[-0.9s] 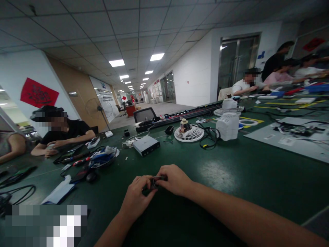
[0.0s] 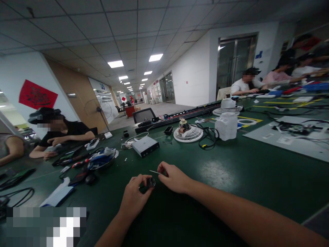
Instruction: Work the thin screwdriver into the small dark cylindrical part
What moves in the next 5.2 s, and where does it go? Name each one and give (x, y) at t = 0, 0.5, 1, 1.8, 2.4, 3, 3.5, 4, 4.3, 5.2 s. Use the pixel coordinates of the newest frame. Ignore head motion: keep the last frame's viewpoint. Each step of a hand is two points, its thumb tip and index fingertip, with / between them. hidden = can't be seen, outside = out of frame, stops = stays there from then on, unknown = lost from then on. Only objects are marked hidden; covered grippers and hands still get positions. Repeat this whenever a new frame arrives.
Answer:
thin screwdriver: (160, 173) (162, 178) (162, 182) (160, 174) (161, 173) (159, 179) (160, 181) (160, 185) (159, 182) (159, 182)
right hand: (160, 177)/(158, 174) (163, 180)/(159, 180) (164, 183)/(161, 184) (157, 190)/(158, 186) (156, 187)/(156, 183) (158, 190)/(157, 190) (159, 187)/(154, 189) (161, 189)/(150, 188) (160, 185)/(152, 186) (156, 186)/(156, 190)

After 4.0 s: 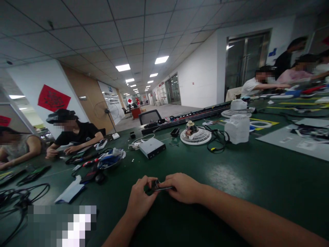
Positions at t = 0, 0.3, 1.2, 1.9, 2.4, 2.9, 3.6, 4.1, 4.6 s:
small dark cylindrical part: (153, 187) (155, 187) (157, 190) (157, 192) (158, 190) (158, 191) (154, 187) stops
thin screwdriver: (168, 188) (167, 185) (166, 185) (168, 178) (168, 177) (167, 178) (170, 180) stops
left hand: (157, 191)/(152, 191) (158, 191)/(153, 190) (161, 193)/(157, 189) (163, 195)/(158, 190) (162, 195)/(157, 190) (162, 194)/(157, 191) (157, 190)/(152, 187) stops
right hand: (169, 192)/(157, 191) (168, 188)/(160, 188) (164, 189)/(164, 192) (165, 188)/(164, 183) (164, 190)/(162, 181) (164, 190)/(162, 182) (169, 183)/(166, 182) stops

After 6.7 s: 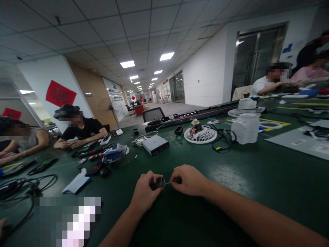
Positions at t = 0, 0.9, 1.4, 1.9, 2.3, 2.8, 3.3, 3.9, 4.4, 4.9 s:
small dark cylindrical part: (158, 183) (159, 183) (159, 184) (156, 184) (160, 184) (151, 179) (160, 182) (161, 184) (160, 183) (163, 187)
thin screwdriver: (174, 180) (173, 179) (173, 177) (176, 165) (172, 171) (167, 178) (170, 172) (172, 168) stops
left hand: (160, 187)/(155, 185) (161, 188)/(156, 185) (160, 188)/(156, 185) (155, 187)/(161, 181) (152, 184)/(163, 178) (151, 183)/(154, 172) (161, 186)/(164, 174) (165, 188)/(165, 179) (166, 188)/(164, 180) (167, 192)/(167, 184)
right hand: (173, 182)/(172, 184) (173, 181)/(173, 183) (173, 180)/(172, 182) (173, 173)/(176, 174) (171, 173)/(166, 173) (167, 186)/(166, 182) (165, 185)/(169, 181) (166, 180)/(164, 176) (166, 182)/(164, 179) (167, 185)/(167, 179)

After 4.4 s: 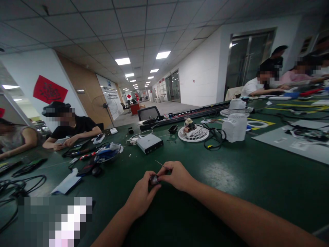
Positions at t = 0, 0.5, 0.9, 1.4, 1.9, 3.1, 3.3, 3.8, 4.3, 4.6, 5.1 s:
thin screwdriver: (166, 168) (166, 168) (164, 171) (165, 176) (166, 172) (165, 170) (164, 175) (164, 174) (165, 174) (166, 175) (166, 178)
left hand: (159, 185)/(157, 178) (159, 189)/(159, 182) (154, 184)/(153, 179) (154, 186)/(153, 180) (150, 183)/(149, 178) (159, 188)/(158, 181) (159, 189)/(157, 180) (157, 187)/(156, 181) (151, 182)/(150, 176) (153, 183)/(152, 177) (152, 184)/(154, 179)
right hand: (159, 180)/(157, 177) (159, 183)/(160, 177) (163, 176)/(159, 171) (165, 178)/(161, 179) (160, 186)/(163, 179) (159, 179)/(160, 178) (159, 181)/(157, 179) (156, 184)/(158, 182) (164, 176)/(159, 175) (164, 178)/(159, 178) (165, 180)/(160, 181)

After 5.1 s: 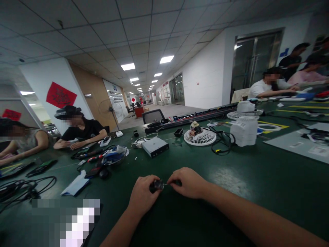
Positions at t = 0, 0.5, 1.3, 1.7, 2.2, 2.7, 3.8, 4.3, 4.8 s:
thin screwdriver: (173, 182) (173, 181) (173, 181) (173, 183) (173, 174) (172, 174) (171, 179) (170, 178) (173, 178)
left hand: (159, 188)/(161, 183) (160, 188)/(161, 184) (160, 189)/(160, 185) (161, 190)/(161, 184) (157, 187)/(158, 183) (160, 190)/(159, 184) (165, 195)/(165, 188) (165, 195)/(164, 188) (158, 186)/(156, 180)
right hand: (173, 185)/(167, 185) (172, 183)/(166, 184) (173, 184)/(168, 184) (172, 185)/(167, 186) (169, 188)/(171, 182) (168, 180)/(166, 181) (167, 191)/(167, 187) (164, 191)/(165, 186) (173, 180)/(170, 180)

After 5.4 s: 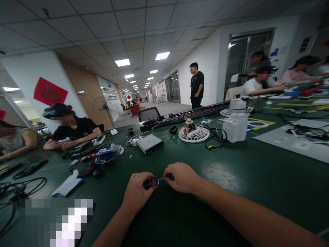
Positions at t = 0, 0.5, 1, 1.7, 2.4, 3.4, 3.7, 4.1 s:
thin screwdriver: (167, 177) (166, 178) (168, 169) (167, 170) (165, 175) (166, 176) stops
right hand: (167, 180)/(164, 180) (166, 181)/(163, 181) (162, 181)/(162, 180) (163, 180)/(161, 181) (159, 185)/(160, 182) (166, 179)/(161, 177) stops

